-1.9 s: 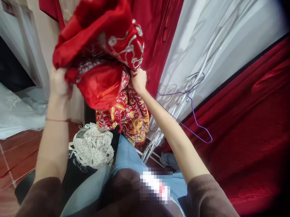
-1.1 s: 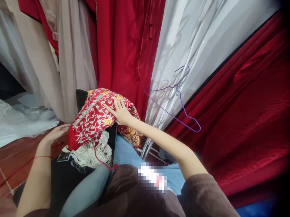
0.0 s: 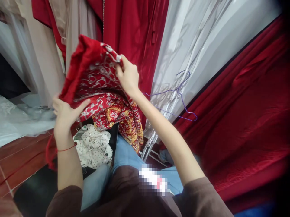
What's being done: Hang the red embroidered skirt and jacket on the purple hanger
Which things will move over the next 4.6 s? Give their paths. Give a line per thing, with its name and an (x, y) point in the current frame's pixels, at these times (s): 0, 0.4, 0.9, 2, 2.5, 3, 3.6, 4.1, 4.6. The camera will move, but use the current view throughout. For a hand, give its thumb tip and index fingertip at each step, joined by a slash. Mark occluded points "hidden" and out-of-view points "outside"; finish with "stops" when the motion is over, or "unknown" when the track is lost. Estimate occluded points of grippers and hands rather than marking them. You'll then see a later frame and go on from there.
red embroidered skirt: (102, 87) (141, 106) (166, 142) (159, 145) (165, 145) (164, 147) (164, 145) (170, 141) (170, 139)
left hand: (88, 102)/(59, 92) (94, 102)/(96, 103) (156, 112)/(155, 107) (157, 118)/(155, 116) (157, 119)/(154, 116) (156, 119)/(153, 116) (156, 119)/(153, 116) (159, 119)/(157, 118) (152, 119)/(151, 110)
right hand: (117, 63)/(115, 59) (177, 78)/(176, 85) (200, 130)/(200, 119) (182, 141)/(177, 136) (206, 138)/(201, 137) (194, 149)/(194, 148) (197, 133)/(196, 134) (197, 119)/(193, 119) (189, 116)/(189, 109)

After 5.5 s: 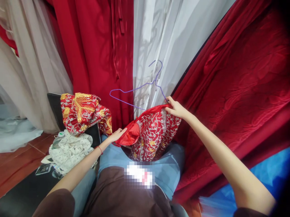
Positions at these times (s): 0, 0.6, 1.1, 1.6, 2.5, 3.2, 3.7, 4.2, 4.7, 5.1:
red embroidered skirt: (150, 133) (147, 134) (145, 130) (145, 130) (143, 131) (141, 128) (139, 127) (142, 127) stops
purple wire hanger: (147, 92) (148, 93) (148, 91) (149, 91) (149, 92) (152, 89) (154, 83) (152, 88) stops
left hand: (127, 129)/(125, 135) (117, 114)/(117, 119) (111, 94)/(109, 96) (125, 86)/(123, 89) (120, 87)/(118, 92) (125, 97)/(127, 93) (125, 98)/(125, 94) (125, 95)/(123, 90) (124, 91)/(125, 91) (127, 90)/(127, 93)
right hand: (165, 109)/(165, 104) (168, 107)/(169, 104) (167, 106)/(167, 102) (170, 107)/(169, 100) (169, 110)/(169, 105) (133, 95)/(130, 93) (127, 80)/(127, 80) (159, 89)/(160, 88) (179, 101)/(178, 103) (173, 98)/(172, 99)

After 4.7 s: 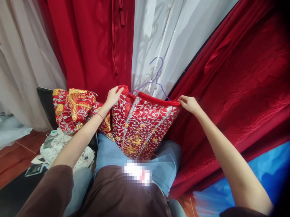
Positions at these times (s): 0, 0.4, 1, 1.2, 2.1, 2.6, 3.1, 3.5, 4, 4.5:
red embroidered skirt: (143, 125) (143, 126) (148, 125) (150, 126) (150, 124) (149, 126) stops
left hand: (123, 87)/(124, 87) (127, 86)/(126, 89) (127, 89)/(125, 90) (127, 89)/(126, 91) (127, 92)/(125, 91) (129, 130)/(128, 129) (130, 130)/(130, 127) (131, 127)/(130, 126) (125, 117)/(124, 115) (120, 91)/(119, 98)
right hand: (179, 99)/(177, 101) (174, 96)/(172, 97) (189, 93)/(188, 95) (167, 108)/(168, 106) (131, 120)/(131, 123) (130, 127)/(131, 131) (131, 123)/(131, 127) (131, 106)/(130, 111) (150, 101)/(149, 104) (178, 99)/(177, 101)

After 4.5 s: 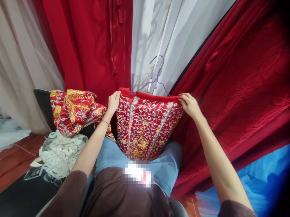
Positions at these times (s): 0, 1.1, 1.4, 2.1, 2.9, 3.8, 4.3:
left hand: (119, 92)/(118, 99) (124, 91)/(126, 96) (125, 92)/(127, 96) (133, 113)/(132, 111) (134, 96)/(134, 97) (132, 121)/(133, 119) (139, 112)/(140, 113)
right hand: (179, 99)/(177, 101) (132, 109)/(134, 114) (132, 108)/(134, 112) (133, 105)/(133, 107) (137, 94)/(137, 94) (142, 121)/(142, 118) (136, 124)/(135, 125)

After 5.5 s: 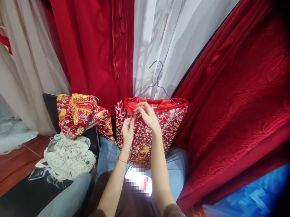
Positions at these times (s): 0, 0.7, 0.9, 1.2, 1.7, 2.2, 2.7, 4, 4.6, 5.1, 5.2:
left hand: (133, 119)/(133, 120) (134, 120)/(132, 121) (134, 121)/(133, 121) (134, 121)/(134, 121) (135, 122)/(133, 122) (137, 121)/(136, 121) (137, 104)/(137, 101) (125, 97)/(127, 97) (136, 108)/(135, 110) (139, 109)/(137, 110) (138, 107)/(136, 110)
right hand: (140, 108)/(138, 107) (131, 118)/(134, 119) (141, 110)/(138, 111) (137, 127)/(137, 126) (136, 114)/(137, 115) (136, 127)/(134, 122) (146, 101)/(145, 104) (143, 100)/(136, 101) (142, 113)/(140, 114) (137, 108)/(134, 107) (138, 107)/(135, 106)

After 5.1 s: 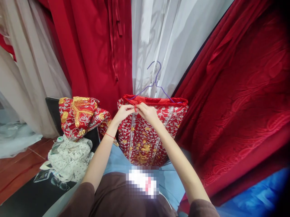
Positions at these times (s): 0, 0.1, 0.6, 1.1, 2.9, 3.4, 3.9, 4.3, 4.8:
red embroidered skirt: (150, 130) (150, 130) (150, 130) (150, 131) (140, 128) (140, 128) (140, 128) (150, 131) (150, 132)
red embroidered jacket: (82, 118) (82, 118) (82, 118) (82, 118) (80, 115) (79, 122) (100, 133) (106, 128) (108, 125)
left hand: (138, 109)/(137, 111) (138, 107)/(136, 110) (126, 102)/(126, 103) (125, 102)/(124, 103) (83, 133)/(74, 115) (77, 126)/(72, 111) (88, 116)/(89, 114) (103, 90)/(101, 94) (105, 86)/(102, 86)
right hand: (137, 109)/(134, 107) (137, 108)/(135, 107) (147, 104)/(145, 103) (153, 106)/(150, 103) (85, 122)/(78, 120) (93, 109)/(94, 105) (118, 94)/(119, 98) (116, 96)/(120, 95) (129, 104)/(128, 100)

